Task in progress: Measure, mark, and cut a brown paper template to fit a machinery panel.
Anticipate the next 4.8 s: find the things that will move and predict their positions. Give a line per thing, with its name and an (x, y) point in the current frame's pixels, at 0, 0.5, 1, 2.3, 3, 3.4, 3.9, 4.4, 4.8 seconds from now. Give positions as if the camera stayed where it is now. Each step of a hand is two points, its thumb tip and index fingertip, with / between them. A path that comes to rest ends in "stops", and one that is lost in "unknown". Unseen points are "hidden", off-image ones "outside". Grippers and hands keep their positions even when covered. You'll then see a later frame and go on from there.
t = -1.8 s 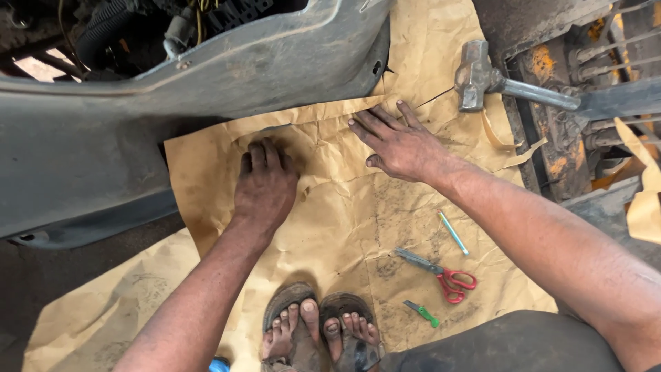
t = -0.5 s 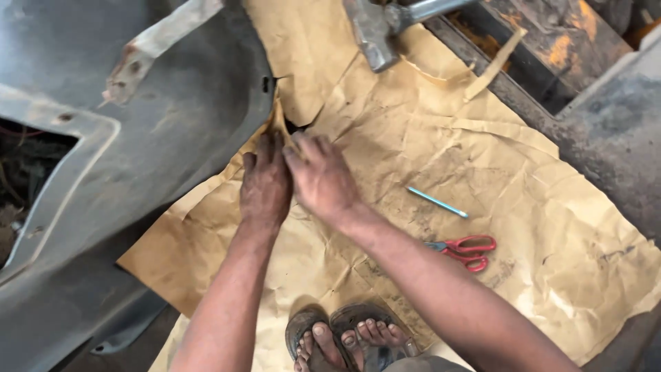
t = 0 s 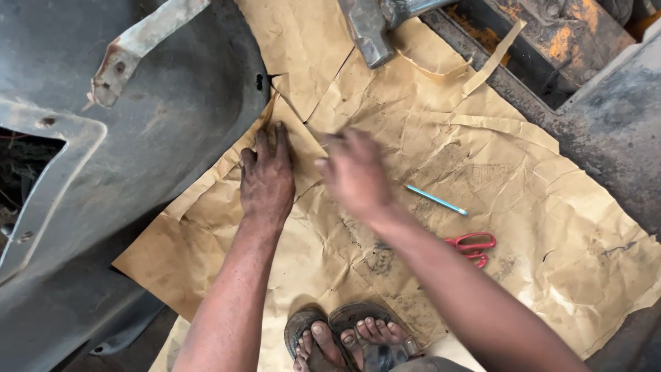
red-handled scissors: (459, 246) (432, 246) (426, 254) (365, 156) (354, 150) (351, 153) (346, 155) (338, 155) (336, 155)
brown paper template: (227, 210) (215, 218) (214, 215) (211, 222) stops
left hand: (277, 166)/(278, 124) (298, 160)/(271, 125) (301, 157)/(268, 125) stops
right hand: (315, 165)/(319, 138) (461, 272)/(460, 242) (458, 270)/(454, 251) (389, 169)/(378, 171) (372, 167)/(367, 168) (369, 170)/(362, 171) (365, 175)/(356, 175) (357, 176)/(350, 178) (355, 176)/(349, 179)

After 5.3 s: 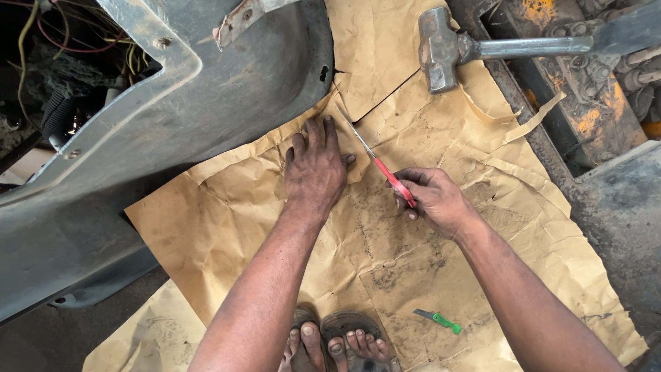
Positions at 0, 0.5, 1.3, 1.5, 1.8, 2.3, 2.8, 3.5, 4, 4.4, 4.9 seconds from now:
red-handled scissors: (376, 160) (374, 158) (366, 153) (364, 153) (360, 154) (360, 158) (352, 153) (355, 176) (351, 105) (287, 114) (350, 94)
left hand: (354, 157)/(326, 119) (353, 158)/(325, 119) (352, 157)/(325, 118) (351, 157)/(326, 119) (343, 160)/(326, 117) (355, 161)/(323, 116) (339, 158)/(316, 115) (348, 171)/(316, 124) (340, 169)/(317, 125) (340, 180)/(323, 139) (329, 145)/(317, 114)
right hand: (396, 184)/(389, 186) (394, 177)/(384, 182) (389, 170)/(379, 180) (385, 174)/(376, 182) (377, 178)/(371, 185) (373, 186)/(370, 187) (365, 179)/(360, 185) (367, 216)/(375, 200) (340, 153)/(346, 130) (305, 159)/(319, 136) (333, 144)/(341, 127)

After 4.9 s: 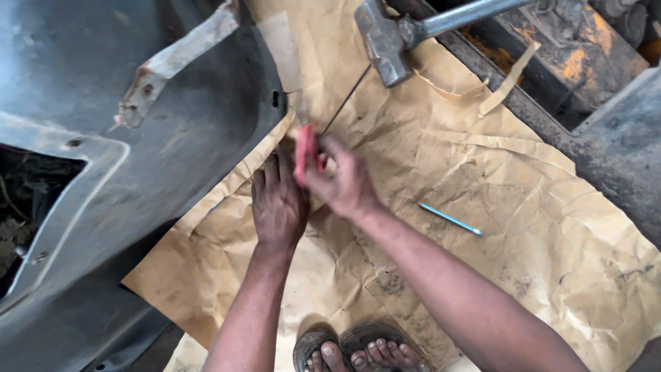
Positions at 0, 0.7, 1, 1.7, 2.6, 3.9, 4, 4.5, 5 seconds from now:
red-handled scissors: (302, 119) (280, 80) (276, 98) (393, 152) (378, 217) (343, 183) (342, 185) (344, 183) (389, 189)
brown paper template: (225, 236) (224, 225) (224, 224) (238, 235) stops
left hand: (299, 169)/(279, 144) (282, 161)/(265, 131) (281, 159)/(258, 128) (318, 206)/(310, 177) (295, 146)/(290, 147) (297, 146)/(295, 156) stops
right hand: (296, 171)/(303, 151) (285, 127)/(290, 116) (292, 141)/(293, 123) (389, 189)/(391, 185) (392, 249)/(396, 252) (362, 215)/(366, 211) (361, 216)/(366, 213) (364, 214)/(364, 210) (391, 222)/(394, 219)

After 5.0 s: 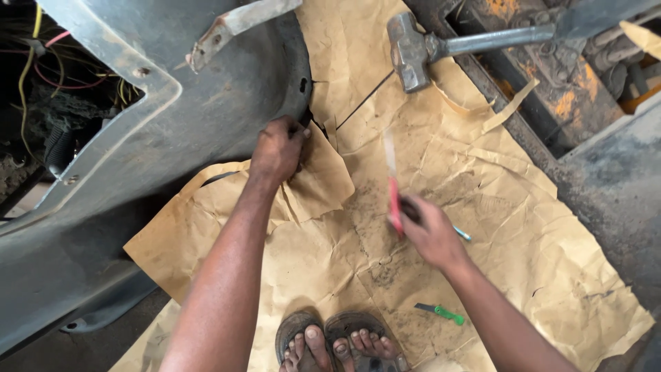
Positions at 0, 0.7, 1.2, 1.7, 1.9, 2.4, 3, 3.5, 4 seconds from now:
red-handled scissors: (393, 181) (451, 279) stops
brown paper template: (240, 212) (239, 213) (239, 209) (252, 208) (248, 207) (253, 211) (248, 220) (241, 229) (245, 231)
left hand: (308, 128)/(304, 137) (301, 130)/(299, 126) (303, 130)/(295, 128) (308, 118)/(298, 120) (312, 131)/(308, 123) (299, 238)/(297, 185) (242, 283)/(238, 247) (282, 229)/(255, 189) (285, 226)/(265, 189)
right hand: (390, 212)/(391, 211) (363, 163)/(352, 140) (344, 139)/(337, 132) (341, 154)/(340, 127) (339, 144)/(331, 123) (337, 135)/(333, 119) (349, 150)/(352, 120) (334, 155)/(335, 126) (340, 156)/(333, 131)

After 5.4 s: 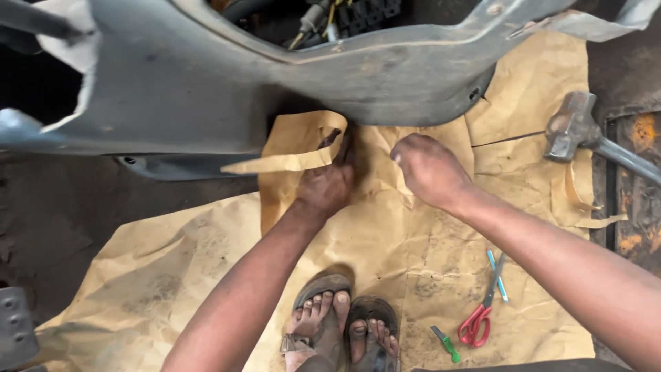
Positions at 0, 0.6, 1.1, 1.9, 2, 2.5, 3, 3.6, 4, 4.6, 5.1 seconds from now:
brown paper template: (356, 170) (358, 173) (368, 164) (375, 164) (375, 164) (373, 166) (374, 163) (374, 164) (372, 166) (368, 173) (371, 165)
narrow brown paper strip: (289, 162) (289, 162) (289, 162) (289, 162) (289, 162) (289, 162) (289, 162) (289, 162) (289, 162) (344, 112) (378, 154)
left hand: (346, 174)/(351, 147) (312, 182)/(312, 150) (309, 170)/(309, 144) (311, 171)/(311, 134) (310, 176)/(309, 137) (308, 174)/(306, 137) (302, 186)/(295, 172) (290, 202)/(297, 161) (283, 209)/(289, 170) (340, 150)/(362, 115) (310, 171)/(316, 148)
right hand: (404, 156)/(396, 143) (348, 166)/(333, 146) (342, 168)/(336, 154) (342, 158)/(322, 137) (344, 159)/(322, 136) (347, 161)/(326, 137) (345, 161)/(333, 148) (354, 163)/(335, 145) (354, 163)/(336, 148) (341, 158)/(340, 132) (353, 152)/(339, 130)

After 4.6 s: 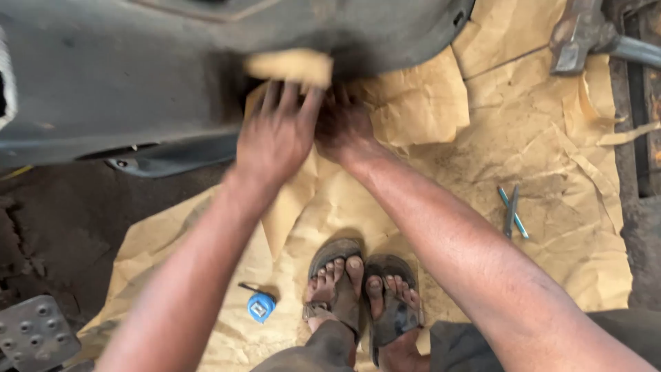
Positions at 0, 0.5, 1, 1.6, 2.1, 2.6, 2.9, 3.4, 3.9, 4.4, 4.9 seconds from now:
light blue pencil: (512, 212) (512, 212) (518, 219) (523, 226) (578, 205) (305, 111) (297, 110) (299, 107) (303, 106) (303, 119) (302, 124)
brown paper template: (346, 132) (352, 123) (337, 130) (343, 128) (342, 121) (346, 119) (350, 112) (352, 111) (356, 112) stops
narrow brown paper strip: (289, 66) (352, 109) (356, 40) hidden hidden hidden hidden hidden hidden hidden hidden
left hand: (304, 112)/(319, 68) (286, 140)/(290, 115) (278, 141)/(277, 144) (277, 131)/(294, 101) (271, 132)/(280, 97) (273, 129)/(274, 116) (278, 131)/(277, 118) (276, 129)/(280, 95) (276, 129)/(284, 94) stops
right hand: (318, 121)/(313, 93) (328, 112)/(309, 90) (361, 85)/(351, 54) (527, 249)/(537, 250) (594, 224)/(605, 212) (315, 117)/(312, 104) (306, 122)/(303, 104) (306, 122)/(303, 101) (308, 121)/(305, 103) (304, 131)/(304, 117) (302, 139)/(304, 127)

